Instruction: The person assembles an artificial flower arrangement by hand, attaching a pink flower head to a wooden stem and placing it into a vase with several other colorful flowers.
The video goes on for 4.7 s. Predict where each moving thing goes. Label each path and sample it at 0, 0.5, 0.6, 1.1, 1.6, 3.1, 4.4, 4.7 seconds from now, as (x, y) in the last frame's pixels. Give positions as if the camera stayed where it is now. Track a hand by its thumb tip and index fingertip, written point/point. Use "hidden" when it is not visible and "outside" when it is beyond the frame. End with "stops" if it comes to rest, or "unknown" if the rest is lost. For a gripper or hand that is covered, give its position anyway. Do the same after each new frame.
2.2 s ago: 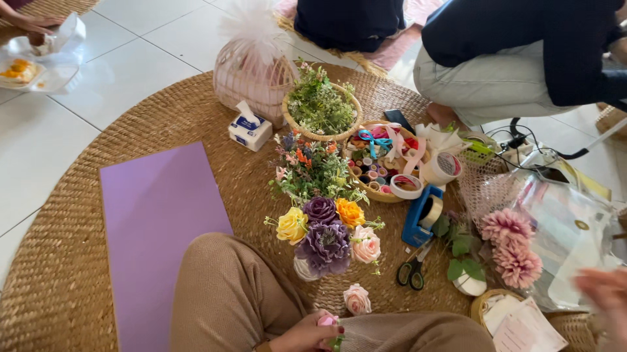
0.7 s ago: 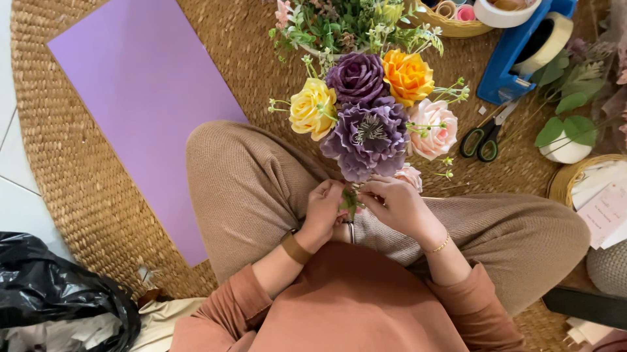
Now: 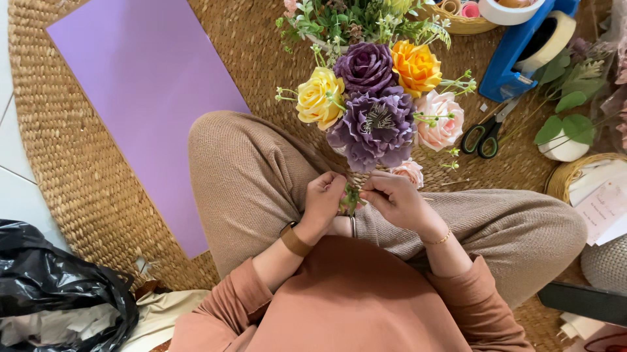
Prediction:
pink rose head with green sepals: (350, 198) (348, 199) (350, 198) (356, 180) (362, 198) (350, 202) (373, 187) (379, 181)
left hand: (344, 185)/(350, 187) (342, 186)/(347, 189) (345, 183)/(348, 189) (371, 205)/(346, 159) (376, 225)/(367, 176) (350, 186)/(355, 186) (371, 208)/(361, 172) (365, 203)/(354, 168)
right hand: (362, 199)/(366, 204) (364, 195)/(365, 195) (366, 195)/(367, 195) (386, 184)/(387, 181) (381, 198)/(382, 198) (360, 199)/(356, 193) (369, 217)/(365, 176) (374, 205)/(378, 175)

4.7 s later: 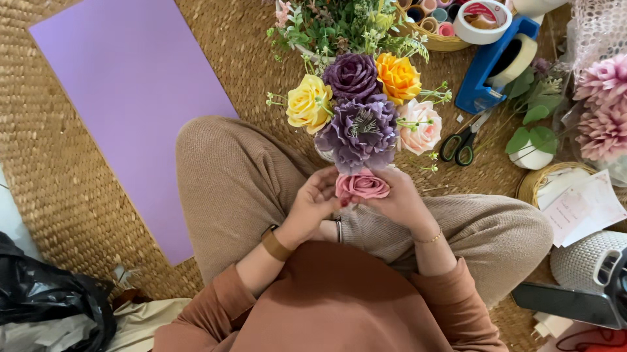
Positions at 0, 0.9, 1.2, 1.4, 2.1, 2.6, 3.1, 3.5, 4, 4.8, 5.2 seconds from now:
pink rose head with green sepals: (362, 186) (359, 193) (364, 188) (358, 193) (357, 197) (343, 198) (349, 195) (349, 195) (339, 192) (348, 198) (335, 201)
left hand: (348, 207)/(338, 174) (345, 202)/(342, 183) (342, 197)/(341, 187) (339, 197)/(337, 191) (328, 191)/(332, 188) (333, 202)/(340, 199) (314, 190)/(322, 185) (324, 196)/(332, 191) (330, 210)/(335, 178) (362, 221)/(345, 184) (355, 214)/(337, 184)
right hand: (357, 209)/(361, 180) (346, 213)/(354, 193) (348, 207)/(357, 192) (348, 207)/(358, 196) (344, 205)/(357, 203) (338, 210)/(339, 192) (336, 192)/(346, 196) (335, 191)/(349, 199) (321, 225)/(330, 169) (341, 231)/(339, 178) (353, 203)/(353, 191)

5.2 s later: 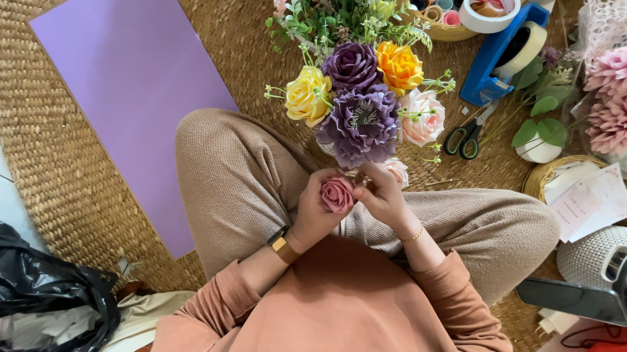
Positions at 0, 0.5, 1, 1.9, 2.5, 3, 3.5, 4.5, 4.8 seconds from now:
pink rose head with green sepals: (336, 195) (337, 190) (334, 186) (335, 188) (336, 183) (339, 184) (329, 185) (349, 212) (347, 208)
thin wooden stick: hidden hidden (400, 180) (408, 184) hidden hidden (359, 192) (373, 193) (378, 191)
left hand: (356, 208)/(337, 177) (349, 198)/(344, 177) (344, 202)/(336, 172) (341, 200)/(337, 178) (353, 205)/(342, 177) (355, 202)/(343, 178) (333, 179)/(324, 165) (350, 205)/(357, 199) (344, 195)/(350, 191)
right hand: (354, 196)/(354, 185) (358, 187)/(344, 180) (338, 200)/(337, 189) (333, 204)/(336, 190) (363, 204)/(358, 178) (356, 200)/(355, 194) (354, 212)/(351, 205) (360, 195)/(359, 196) (363, 193)/(358, 194)

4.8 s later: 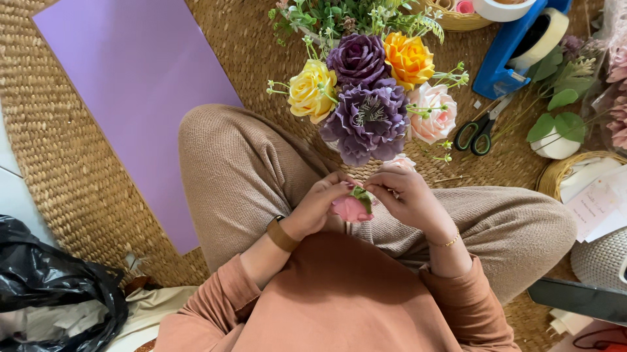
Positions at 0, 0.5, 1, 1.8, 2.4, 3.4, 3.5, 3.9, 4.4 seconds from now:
pink rose head with green sepals: (353, 205) (348, 207) (345, 207) (344, 210) (344, 214) (344, 218) (343, 216) stops
thin wooden stick: (384, 189) (379, 194) (374, 190) (370, 190) (373, 194) (399, 173) (378, 184) (381, 171) (378, 175)
left hand: (350, 192)/(355, 188) (352, 195)/(361, 186) (350, 199)/(355, 192) (353, 194)/(357, 190) (355, 201)/(363, 198) (355, 203)/(360, 201) (353, 201)/(359, 197) stops
right hand: (369, 191)/(364, 192) (362, 198)/(356, 199) (373, 196)/(360, 177) (374, 195)/(361, 179) (369, 200)/(356, 194) (366, 203)/(369, 201) (367, 199)/(366, 194) (361, 196)/(360, 192) (360, 193)/(360, 193)

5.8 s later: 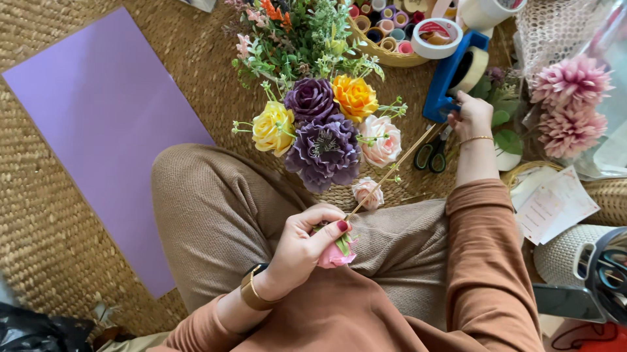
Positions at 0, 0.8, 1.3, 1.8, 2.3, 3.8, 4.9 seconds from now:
pink rose head with green sepals: (335, 250) (333, 252) (329, 251) (331, 254) (331, 256) (324, 268) (322, 268)
thin wooden stick: (391, 170) (383, 169) (375, 167) (378, 170) (377, 168) (362, 189) (385, 181)
small piece of clear tape: hidden hidden (451, 105) hidden hidden hidden (339, 234)
left hand: (346, 229)/(348, 236) (341, 230)/(345, 233) (338, 229)/(340, 233) (341, 231)/(342, 237) (341, 232)/(343, 236) (332, 241)/(334, 247) (334, 246)/(335, 251)
right hand: (458, 90)/(465, 100) (466, 102)/(462, 114) (449, 108)/(454, 116) (447, 113)/(453, 118) (445, 116)/(452, 118) outside/(621, 95) (351, 244)/(379, 189)

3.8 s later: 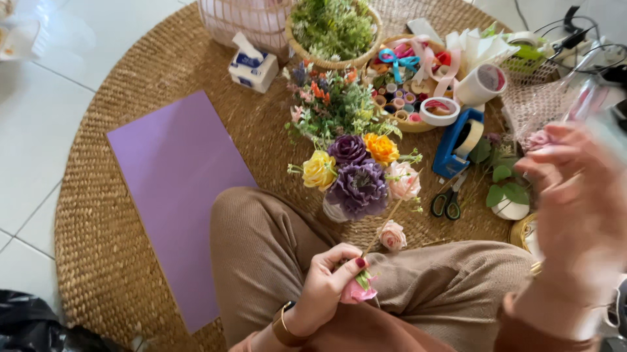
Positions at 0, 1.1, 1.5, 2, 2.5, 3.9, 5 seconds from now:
thin wooden stick: (387, 221) (405, 214) (404, 216) (408, 219) (410, 226) (406, 223) (419, 228)
small piece of clear tape: hidden (370, 256) (367, 260) (368, 262) (371, 269) (366, 263) (362, 263)
left hand: (364, 265)/(365, 270) (366, 268)/(367, 272) (367, 269)/(371, 271) (368, 274)/(372, 272) (373, 282)/(375, 285) (365, 276)/(366, 271) (368, 279)/(365, 274)
right hand: (572, 167)/(563, 147) (380, 265)/(401, 218) (371, 265)/(393, 214) (368, 269)/(404, 218) (370, 272)/(372, 264) (369, 268)/(370, 272) (367, 264)/(364, 262)

